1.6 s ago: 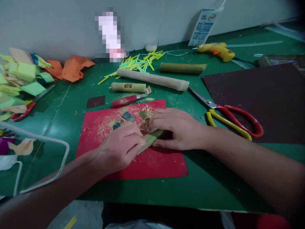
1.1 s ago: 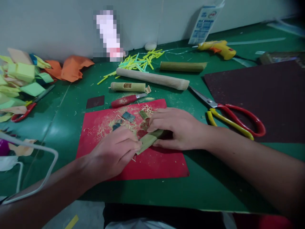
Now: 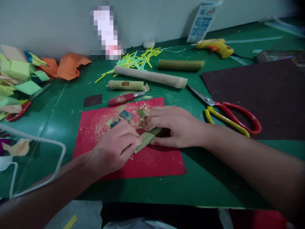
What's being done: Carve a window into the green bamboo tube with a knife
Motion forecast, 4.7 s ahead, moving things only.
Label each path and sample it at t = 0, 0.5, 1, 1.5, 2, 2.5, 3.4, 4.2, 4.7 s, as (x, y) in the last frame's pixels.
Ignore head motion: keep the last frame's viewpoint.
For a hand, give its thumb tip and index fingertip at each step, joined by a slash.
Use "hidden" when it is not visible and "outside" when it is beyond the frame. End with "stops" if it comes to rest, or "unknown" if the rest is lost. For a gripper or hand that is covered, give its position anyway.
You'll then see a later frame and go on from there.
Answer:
green bamboo tube with a carved window: (152, 134) (151, 134) (151, 132) (149, 130) (156, 129) (155, 124) (157, 107) (152, 116) (152, 115)
small dark sandpaper piece: hidden (132, 148) (129, 134) (127, 121) (124, 109) (129, 109) (122, 106) (125, 111) (129, 108)
left hand: (136, 144)/(140, 149) (125, 158)/(134, 157) (134, 146)/(139, 148) (130, 139)/(135, 139) (139, 108)/(139, 112) (128, 105)/(129, 108) (128, 108)/(127, 104) (132, 107)/(136, 105) (136, 107)/(139, 103)
right hand: (153, 141)/(149, 133) (153, 141)/(148, 132) (152, 139)/(145, 131) (156, 132)/(145, 118) (173, 123)/(165, 109) (171, 126)/(166, 115) (165, 115)/(173, 107) (158, 124)/(162, 124) (158, 123)/(158, 119)

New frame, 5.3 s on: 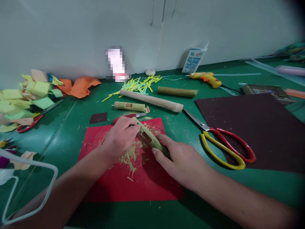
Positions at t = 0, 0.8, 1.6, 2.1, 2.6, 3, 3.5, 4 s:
green bamboo tube with a carved window: (152, 138) (151, 137) (151, 139) (151, 140) (153, 139) (151, 131) (149, 134) (152, 132)
small dark sandpaper piece: (136, 125) (135, 126) (134, 123) (133, 122) (134, 121) (149, 132) (159, 146) (149, 133)
left hand: (140, 133)/(144, 132) (137, 129)/(142, 125) (137, 133)/(143, 130) (137, 132)/(141, 130) (133, 127)/(137, 122) (145, 140)/(154, 133) (154, 150)/(159, 148) (143, 139)/(150, 134)
right hand: (155, 148)/(156, 142) (157, 145)/(154, 140) (156, 145)/(151, 137) (156, 146)/(152, 138) (159, 151)/(152, 135) (161, 148)/(154, 128) (156, 150)/(150, 133) (158, 148)/(155, 127)

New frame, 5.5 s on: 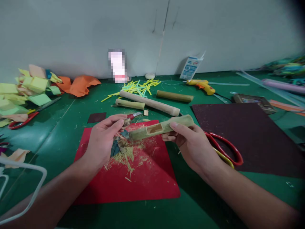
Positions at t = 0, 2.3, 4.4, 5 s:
green bamboo tube with a carved window: (161, 128) (152, 142) (151, 144) (151, 142)
right hand: (172, 123)/(169, 123) (155, 147)/(156, 143) (155, 152)/(156, 147) (157, 150)/(158, 145)

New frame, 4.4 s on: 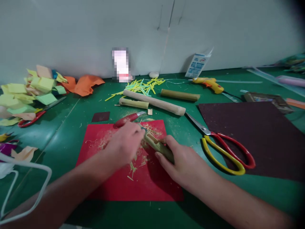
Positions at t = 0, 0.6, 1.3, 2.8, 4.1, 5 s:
small dark sandpaper piece: hidden (134, 123) (145, 132) (128, 126) (134, 127) (129, 125)

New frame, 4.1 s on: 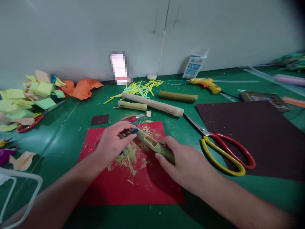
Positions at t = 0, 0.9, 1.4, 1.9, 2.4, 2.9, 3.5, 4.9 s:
left hand: (135, 134)/(136, 128) (129, 124)/(128, 125) (132, 130)/(134, 129) (132, 131)/(134, 130) (132, 130)/(133, 125) (131, 129)/(133, 128) (131, 132)/(132, 130) (137, 135)/(139, 136)
right hand: (161, 153)/(160, 146) (160, 153)/(161, 148) (160, 154)/(160, 146) (161, 154)/(160, 148) (160, 155)/(160, 148) (160, 155)/(160, 148) (159, 158)/(159, 150) (159, 159)/(160, 154)

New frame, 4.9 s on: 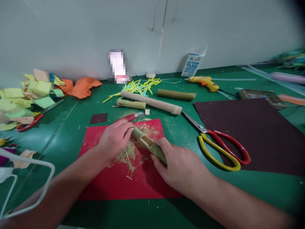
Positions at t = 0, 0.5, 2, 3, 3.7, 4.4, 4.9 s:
small dark sandpaper piece: (132, 128) (137, 132) (135, 130) (138, 134) (139, 131) (138, 130) (132, 124)

